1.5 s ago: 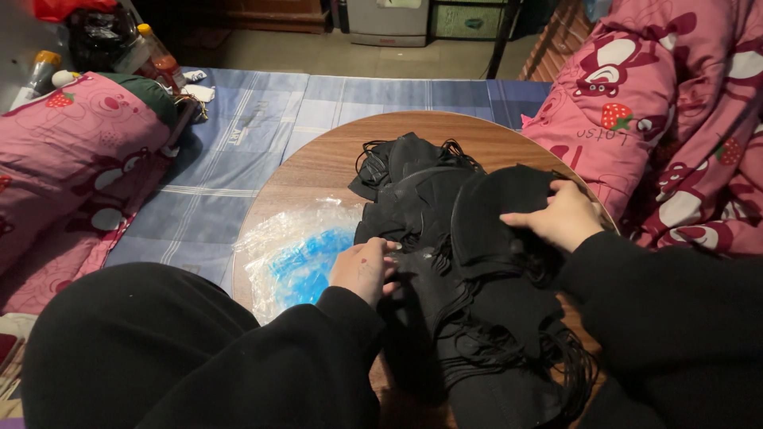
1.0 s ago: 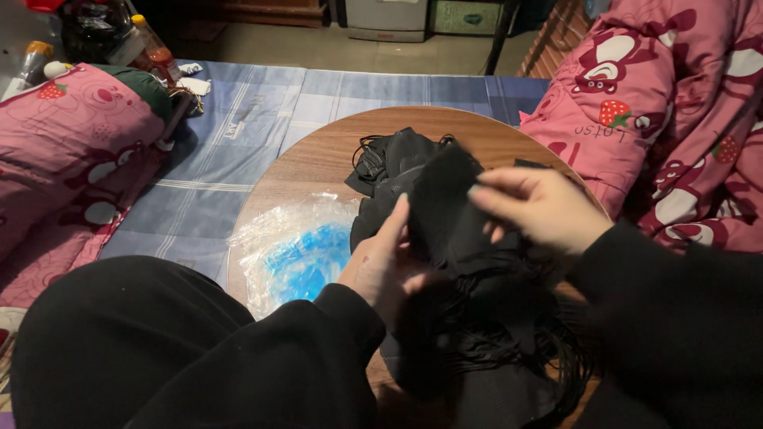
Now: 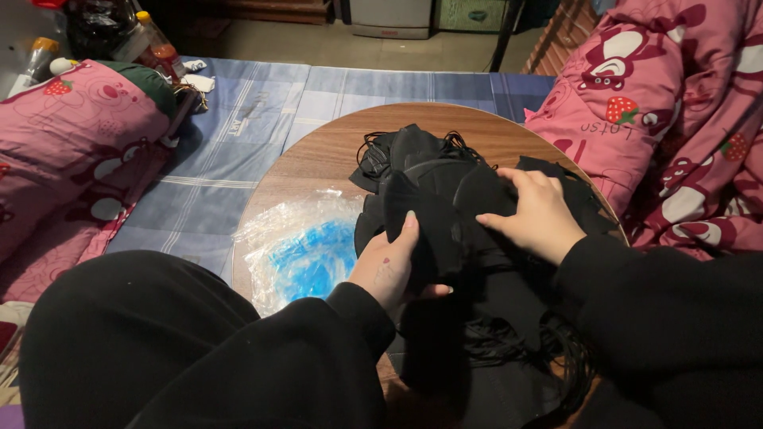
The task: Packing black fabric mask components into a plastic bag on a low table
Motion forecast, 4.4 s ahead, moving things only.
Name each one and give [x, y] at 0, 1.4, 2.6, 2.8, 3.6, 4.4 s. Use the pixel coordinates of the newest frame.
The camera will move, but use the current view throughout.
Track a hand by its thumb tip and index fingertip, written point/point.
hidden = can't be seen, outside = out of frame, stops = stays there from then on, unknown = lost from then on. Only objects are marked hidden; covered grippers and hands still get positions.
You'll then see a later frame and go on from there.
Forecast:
black fabric mask: [420, 229] [399, 218] [432, 233] [439, 248] [398, 226] [401, 230]
black fabric mask: [491, 212] [442, 227] [449, 236] hidden hidden hidden
left hand: [417, 209]/[419, 228] [440, 213]/[442, 238] [451, 233]/[454, 265] [458, 249]/[453, 274] [380, 205]/[398, 233] [389, 206]/[404, 232]
right hand: [482, 220]/[502, 174] [456, 204]/[457, 181] [452, 212]/[444, 184] [438, 237]/[417, 198] [475, 226]/[491, 185] [484, 217]/[500, 191]

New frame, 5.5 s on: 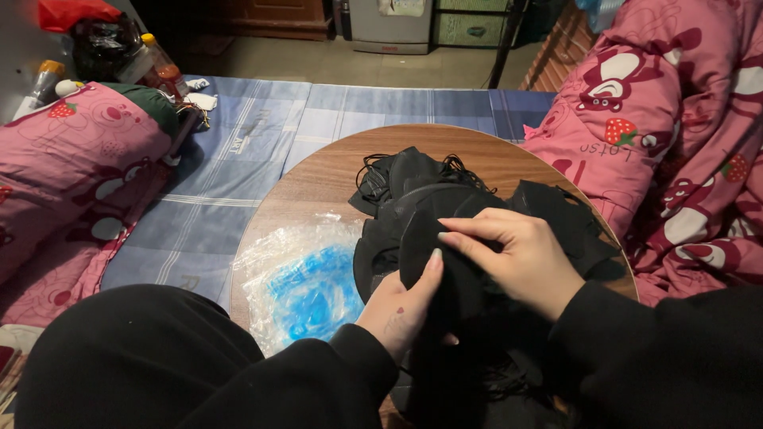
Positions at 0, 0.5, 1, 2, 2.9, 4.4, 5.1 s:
black fabric mask: [417, 256] [432, 268] [403, 252] [405, 258] [408, 259] [419, 260] [431, 271]
black fabric mask: hidden hidden hidden [482, 240] [484, 244] [443, 262] hidden
left hand: [436, 256]/[453, 286] [443, 273]/[446, 288] [399, 223]/[396, 261] [403, 235]/[411, 269] [399, 236]/[406, 265] [464, 248]/[463, 281] [446, 257]/[448, 290]
right hand: [454, 242]/[446, 226] [433, 267]/[414, 234] [465, 248]/[455, 217] [477, 259]/[495, 205] [488, 236]/[486, 210] [454, 237]/[445, 217] [437, 266]/[414, 233]

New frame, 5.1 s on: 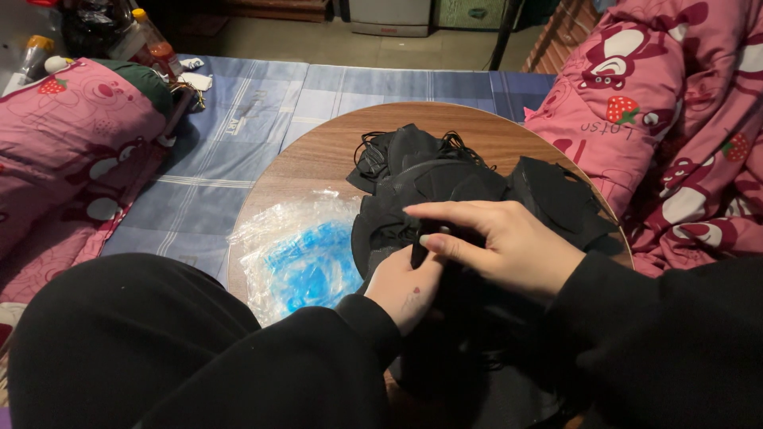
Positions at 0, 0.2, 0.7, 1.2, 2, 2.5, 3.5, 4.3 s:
black fabric mask: [429, 248] [417, 233] [397, 229] [401, 234] [391, 221] [407, 236] [423, 238] [408, 232]
black fabric mask: hidden hidden [478, 223] [478, 223] [439, 233] [436, 238] hidden hidden
left hand: [444, 234]/[446, 268] [424, 214]/[423, 253] [373, 203]/[394, 225] [382, 207]/[397, 229] [431, 199]/[431, 233] [469, 219]/[461, 253] [433, 226]/[433, 264] [396, 201]/[398, 232]
right hand: [436, 241]/[413, 209] [453, 235]/[438, 175] [470, 230]/[487, 180] [473, 233]/[481, 180] [451, 209]/[447, 182] [445, 218]/[440, 192] [449, 240]/[432, 176] [480, 243]/[495, 186]

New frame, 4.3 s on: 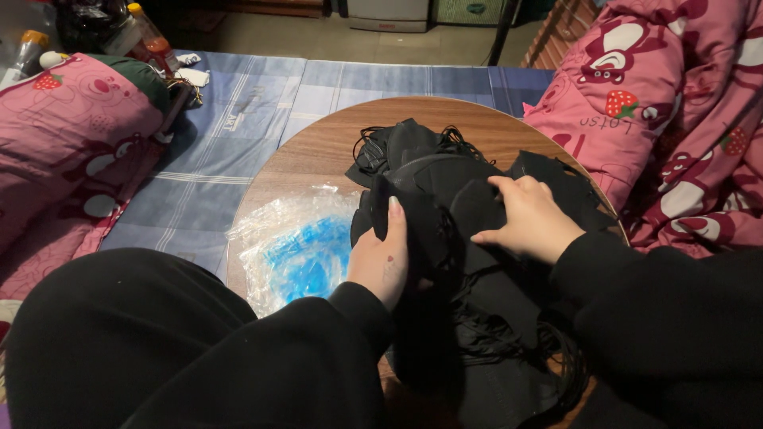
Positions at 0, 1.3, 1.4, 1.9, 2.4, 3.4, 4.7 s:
black fabric mask: [408, 226] [412, 228] [412, 228] [411, 229] [394, 212] [430, 231] [399, 221]
black fabric mask: [484, 217] [481, 219] [481, 219] [487, 220] [455, 210] [449, 233] hidden
left hand: [397, 194]/[398, 226] [404, 198]/[406, 231] [404, 199]/[405, 232] [403, 198]/[404, 231] [402, 196]/[439, 219] [461, 230]/[452, 254] [383, 196]/[394, 223]
right hand: [479, 238]/[495, 181] [477, 236]/[479, 182] [477, 236]/[480, 182] [484, 203]/[500, 182] [473, 176]/[485, 154] [449, 199]/[439, 171] [472, 225]/[480, 183]

